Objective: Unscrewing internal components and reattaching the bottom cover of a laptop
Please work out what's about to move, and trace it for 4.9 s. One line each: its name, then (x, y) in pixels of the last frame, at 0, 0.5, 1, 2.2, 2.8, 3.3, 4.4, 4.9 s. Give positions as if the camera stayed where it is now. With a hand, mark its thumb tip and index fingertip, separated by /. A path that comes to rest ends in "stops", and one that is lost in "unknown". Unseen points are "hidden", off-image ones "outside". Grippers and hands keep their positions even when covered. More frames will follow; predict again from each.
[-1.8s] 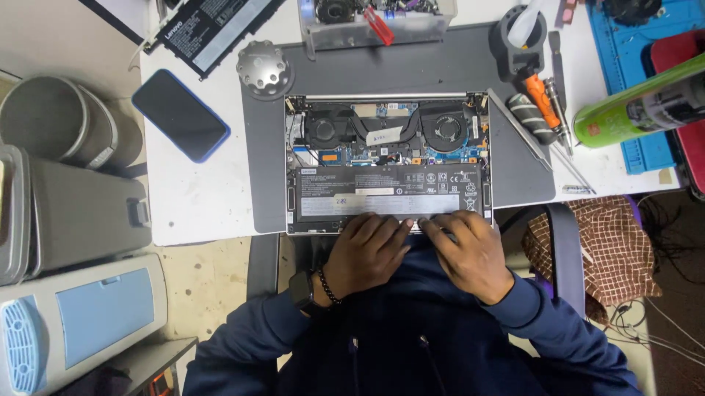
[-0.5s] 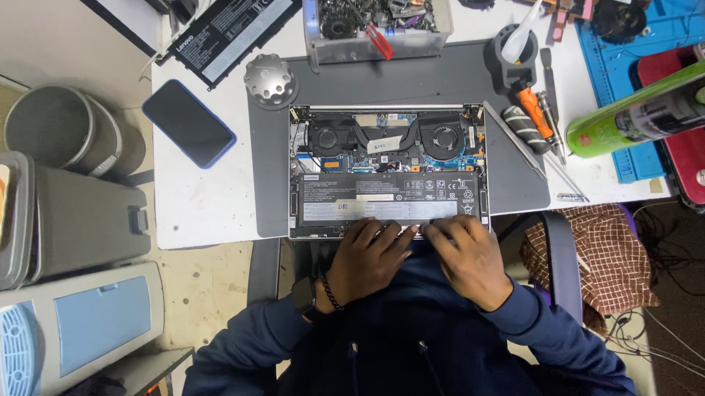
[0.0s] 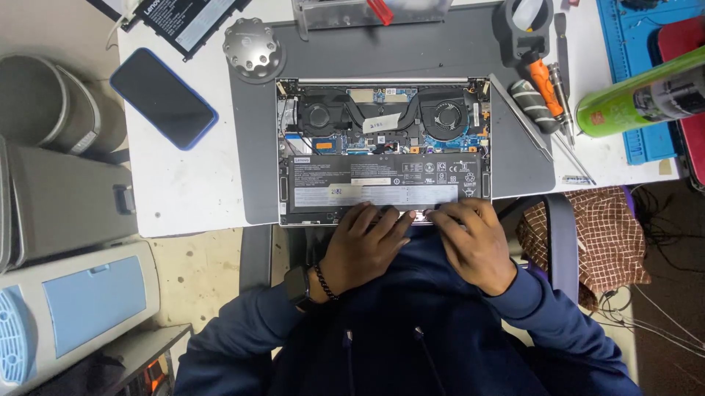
left hand: (409, 238)/(413, 214) (407, 235)/(413, 212) (405, 234)/(412, 212) (407, 233)/(415, 211) (399, 233)/(412, 214) (395, 233)/(414, 215) (357, 220)/(366, 210) (369, 226)/(365, 221)
right hand: (439, 227)/(429, 214) (439, 226)/(428, 216) (446, 225)/(427, 218) (431, 216)/(436, 215) (434, 217)/(438, 218) (437, 218)/(441, 216) (426, 226)/(425, 217) (411, 232)/(411, 222)

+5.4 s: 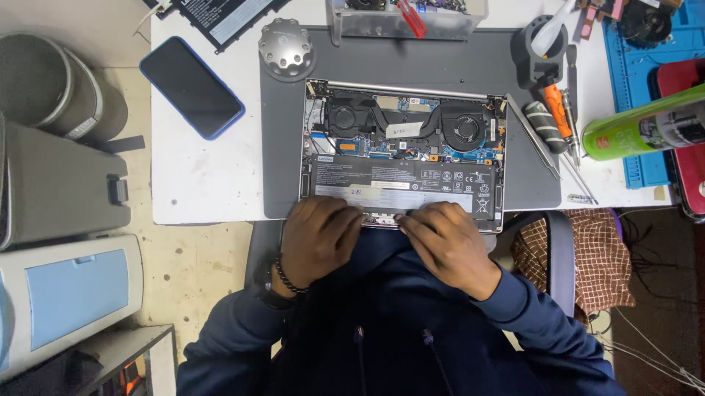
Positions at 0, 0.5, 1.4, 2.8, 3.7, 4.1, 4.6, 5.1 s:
left hand: (362, 217)/(359, 212) (364, 222)/(359, 218) (378, 218)/(372, 213) (378, 235)/(378, 220) stops

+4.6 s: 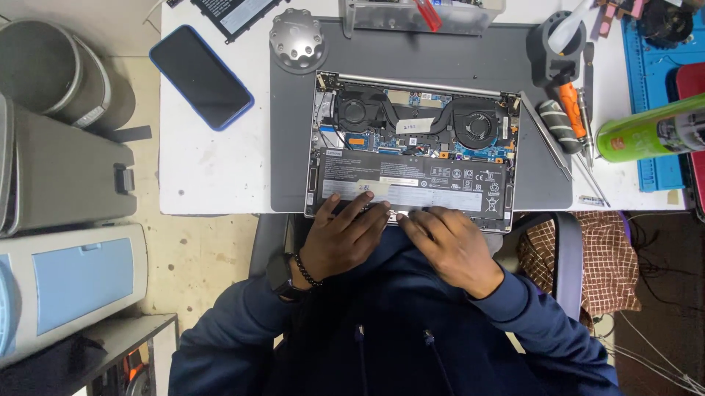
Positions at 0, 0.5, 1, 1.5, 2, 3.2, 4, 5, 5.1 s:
left hand: (386, 226)/(393, 212) (383, 229)/(390, 214) (388, 231)/(395, 213) (387, 227)/(395, 210) (389, 230)/(394, 215) (403, 230)/(412, 218) stops
right hand: (415, 235)/(402, 221) (417, 235)/(404, 216) (412, 230)/(413, 216) (410, 220)/(413, 213) (406, 223)/(410, 217) (434, 233)/(429, 217) (442, 236)/(432, 217) (447, 233)/(436, 220) (447, 232)/(437, 219)

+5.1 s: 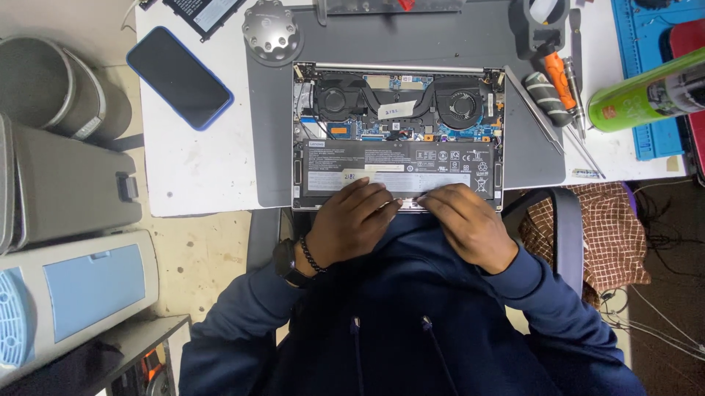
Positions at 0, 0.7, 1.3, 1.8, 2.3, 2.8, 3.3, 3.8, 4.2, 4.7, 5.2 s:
left hand: (393, 215)/(397, 203) (394, 215)/(401, 203) (398, 215)/(402, 203) (394, 213)/(403, 202) (394, 216)/(404, 202) (394, 217)/(407, 200) (403, 216)/(417, 200) stops
right hand: (435, 215)/(425, 203) (431, 220)/(420, 204) (426, 214)/(422, 208) (438, 226)/(426, 213) (437, 218)/(432, 210) (436, 220)/(429, 209) (440, 221)/(431, 204) (445, 215)/(444, 202) (446, 218)/(439, 203) (447, 221)/(435, 202) (446, 213)/(444, 199)

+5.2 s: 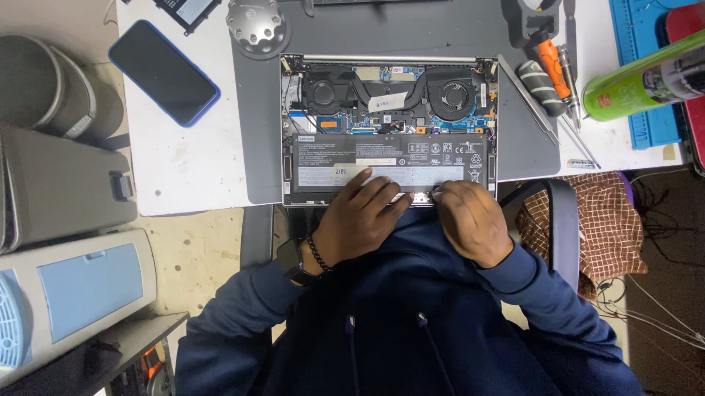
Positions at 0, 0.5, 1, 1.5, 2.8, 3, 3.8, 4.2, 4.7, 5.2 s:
left hand: (398, 212)/(409, 196) (417, 215)/(420, 198) (417, 207)/(427, 193) (426, 206)/(433, 192) (434, 211)/(437, 200) (434, 211)/(438, 197) (423, 220)/(435, 205) (430, 237)/(442, 227) (422, 251)/(435, 239) (370, 254)/(374, 238)
right hand: (439, 206)/(437, 192) (440, 210)/(439, 193) (483, 207)/(474, 196) (467, 215)/(460, 205) (457, 215)/(449, 203) (453, 219)/(449, 205) (479, 206)/(479, 199) (452, 216)/(451, 208) (450, 214)/(450, 204) (437, 208)/(452, 198)

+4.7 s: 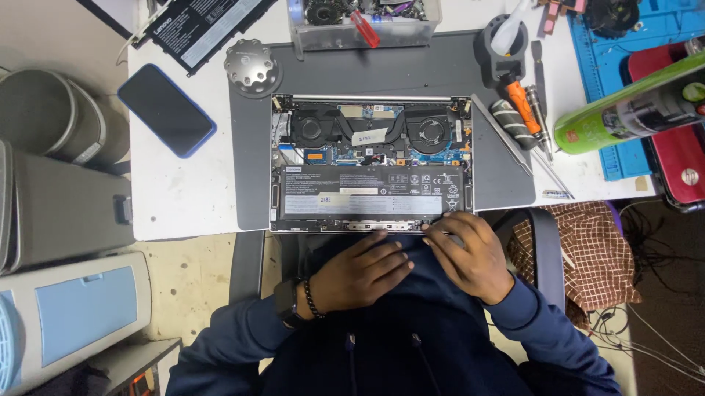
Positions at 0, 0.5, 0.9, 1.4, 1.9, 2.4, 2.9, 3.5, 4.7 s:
left hand: (399, 277)/(412, 265) (350, 280)/(355, 264) (321, 267)/(328, 253) (324, 254)/(331, 241) (323, 233)/(315, 222) (327, 236)/(317, 229) (326, 235)/(318, 227) (319, 233)/(319, 232) (327, 239)/(326, 228)
right hand: (427, 241)/(426, 231) (416, 234)/(429, 225) (421, 240)/(448, 241) (422, 233)/(442, 229) (400, 250)/(419, 230) (340, 248)/(335, 227) (336, 240)/(329, 223) (339, 238)/(330, 227) (343, 245)/(334, 230)

